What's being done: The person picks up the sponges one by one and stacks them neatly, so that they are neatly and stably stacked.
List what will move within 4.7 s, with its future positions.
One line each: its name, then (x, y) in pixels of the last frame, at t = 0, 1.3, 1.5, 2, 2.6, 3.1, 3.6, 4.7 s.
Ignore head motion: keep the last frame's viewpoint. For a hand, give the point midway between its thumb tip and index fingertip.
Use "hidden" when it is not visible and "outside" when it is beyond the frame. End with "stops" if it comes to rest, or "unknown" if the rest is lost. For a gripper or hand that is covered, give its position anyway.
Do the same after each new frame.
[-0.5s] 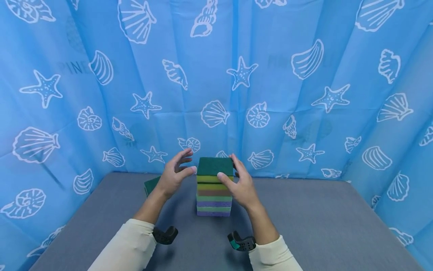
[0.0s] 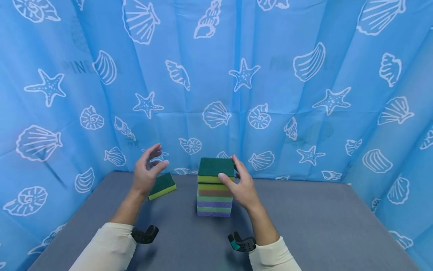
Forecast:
green and yellow sponge: (162, 186) (161, 184) (160, 185) (159, 183) (157, 178) (162, 171) (173, 164) (200, 157)
left hand: (168, 152) (155, 187) (154, 188) (152, 185) (149, 179) (155, 172) (164, 164) (191, 156)

